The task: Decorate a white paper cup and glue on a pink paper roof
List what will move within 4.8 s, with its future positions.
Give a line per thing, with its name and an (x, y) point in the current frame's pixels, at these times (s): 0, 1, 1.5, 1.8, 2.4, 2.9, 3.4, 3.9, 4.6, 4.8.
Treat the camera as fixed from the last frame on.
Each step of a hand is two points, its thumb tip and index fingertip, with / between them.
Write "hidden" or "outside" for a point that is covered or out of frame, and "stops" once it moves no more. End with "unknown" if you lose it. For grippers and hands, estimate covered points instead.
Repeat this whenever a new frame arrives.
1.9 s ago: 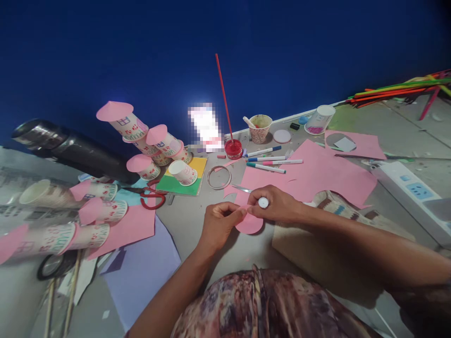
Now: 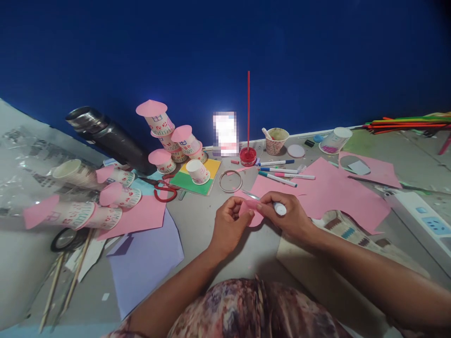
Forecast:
pink paper cone roof: (252, 213) (242, 206) (248, 212) (247, 213) (244, 209) (244, 208) (247, 208) (247, 208) (245, 209) (241, 205)
white and blue glue stick: (279, 208) (272, 195) (264, 204) (263, 204) (259, 205) (260, 204) (260, 203) (261, 204) (264, 205) (280, 181)
left hand: (255, 212)/(250, 208) (234, 209)/(241, 208) (239, 212)/(249, 211) (243, 210)/(249, 210) (246, 210)/(245, 202) (246, 211)/(247, 201) (244, 209)/(247, 200) (245, 210)/(247, 200) (249, 207)/(246, 201) (248, 203)/(243, 196)
right hand: (255, 203)/(261, 211) (265, 202)/(268, 204) (259, 207)/(260, 202) (258, 208)/(259, 201) (261, 208)/(258, 205) (261, 207)/(259, 204) (260, 207)/(259, 203) (260, 207)/(260, 205) (259, 208)/(259, 202) (273, 184)/(267, 180)

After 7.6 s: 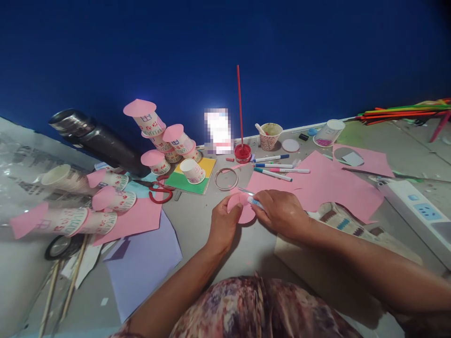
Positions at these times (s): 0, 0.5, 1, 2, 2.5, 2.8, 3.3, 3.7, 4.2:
pink paper cone roof: (242, 208) (239, 204) (243, 203) (250, 215) (251, 218) (252, 218) (251, 217) stops
white and blue glue stick: (256, 203) (269, 180) (267, 191) (264, 199) (265, 201) (266, 199) (269, 193) (273, 186) (272, 188)
left hand: (244, 204)/(245, 197) (242, 199)/(241, 194) (245, 197)/(244, 196) (252, 206)/(240, 200) (254, 209)/(243, 199) (255, 210)/(251, 208) (256, 209)/(247, 215) stops
right hand: (253, 205)/(257, 202) (262, 185)/(261, 180) (249, 197)/(257, 201) (251, 206)/(262, 210) (255, 207)/(262, 212) (256, 205)/(267, 211) (260, 209)/(254, 208) (264, 200)/(258, 198) (257, 201)/(258, 203)

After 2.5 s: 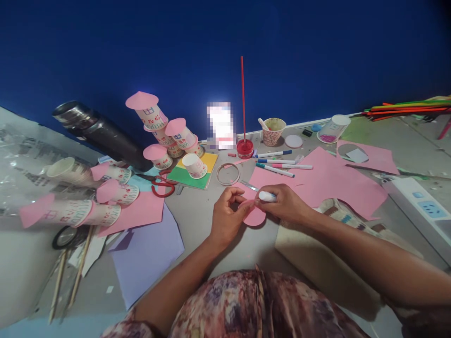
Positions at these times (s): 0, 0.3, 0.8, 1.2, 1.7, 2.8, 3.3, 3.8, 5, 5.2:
pink paper cone roof: (252, 212) (253, 212) (252, 211) (252, 210) (250, 210) (253, 215) (254, 215) (253, 217) (241, 190) (248, 196)
white and blue glue stick: (266, 196) (268, 194) (271, 188) (275, 181) (274, 183) (270, 195) (269, 194) (266, 204) (270, 193) (269, 187)
left hand: (255, 203)/(244, 194) (256, 205)/(252, 203) (257, 204)/(248, 210) (256, 204)/(248, 210) (254, 205)/(245, 210) (253, 205)/(250, 212) (253, 205)/(249, 212) (256, 206)/(256, 212) (234, 192)/(240, 185) (244, 198)/(248, 188)
right hand: (256, 202)/(263, 207) (257, 200)/(268, 206) (261, 203)/(256, 203) (265, 195)/(259, 193) (259, 196)/(259, 198) (258, 204)/(261, 207) (259, 202)/(265, 207) (260, 208)/(261, 210) (254, 190)/(254, 206) (253, 190)/(251, 196)

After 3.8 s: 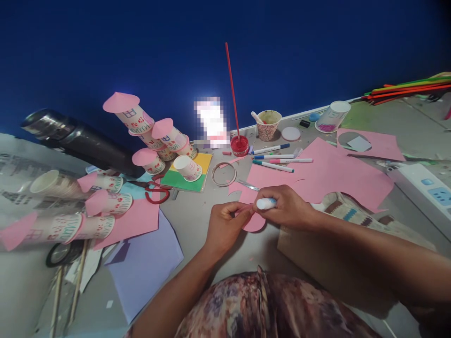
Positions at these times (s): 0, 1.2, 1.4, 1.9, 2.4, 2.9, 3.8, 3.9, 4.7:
pink paper cone roof: (252, 220) (237, 192) (245, 198) (248, 201) (256, 191) (260, 186) (247, 206) stops
white and blue glue stick: (266, 204) (268, 193) (267, 186) (273, 189) (282, 171) (285, 167) (268, 187) (268, 184) (256, 200)
decorated white paper cup: (188, 168) (188, 168) (188, 168) (188, 168) (185, 170) (189, 176) (199, 205) stops
left hand: (255, 208)/(256, 214) (229, 195)/(235, 187) (241, 201)/(245, 190) (243, 198)/(240, 192) (189, 177)/(169, 168) (189, 181)/(179, 169) (248, 199)/(252, 193) (239, 195)/(252, 194) (239, 195)/(251, 190)
right hand: (260, 209)/(260, 211) (251, 192)/(253, 207) (250, 192)/(249, 197) (253, 197)/(247, 187) (260, 179)/(259, 178) (264, 172)/(263, 172) (251, 197)/(248, 192) (253, 192)/(252, 186) (251, 203)/(250, 196)

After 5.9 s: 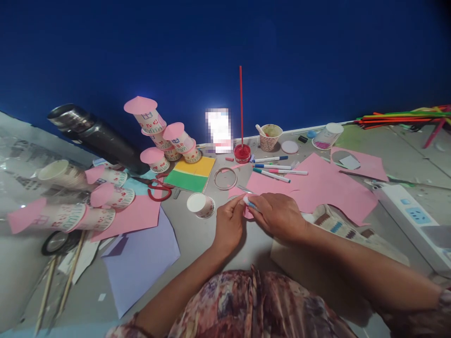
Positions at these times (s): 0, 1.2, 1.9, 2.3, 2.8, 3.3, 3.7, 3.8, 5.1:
left hand: (245, 199)/(254, 198) (242, 200)/(238, 205) (243, 199)/(242, 204) (245, 203)/(245, 192) (243, 205)/(240, 192) (243, 205)/(241, 190) (242, 202)/(236, 187) stops

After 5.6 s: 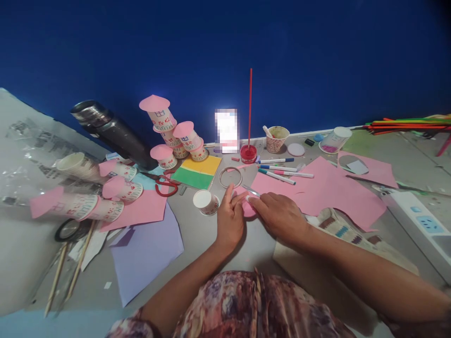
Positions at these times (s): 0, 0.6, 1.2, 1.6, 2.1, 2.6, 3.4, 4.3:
pink paper cone roof: (249, 207) (250, 208) (212, 204) (165, 209) (177, 216) (174, 221) (214, 201) (220, 201)
white and blue glue stick: (252, 198) (277, 181) (259, 174) stops
decorated white paper cup: (206, 202) (206, 202) (206, 202) (206, 202) (200, 201) (203, 194) (249, 196) (242, 202)
right hand: (260, 208)/(254, 205) (268, 184)/(268, 189) (261, 199)/(262, 205) (253, 208)/(254, 213) (226, 208)/(226, 213) (206, 200)/(217, 202) (257, 205)/(263, 213) (253, 216)/(252, 221)

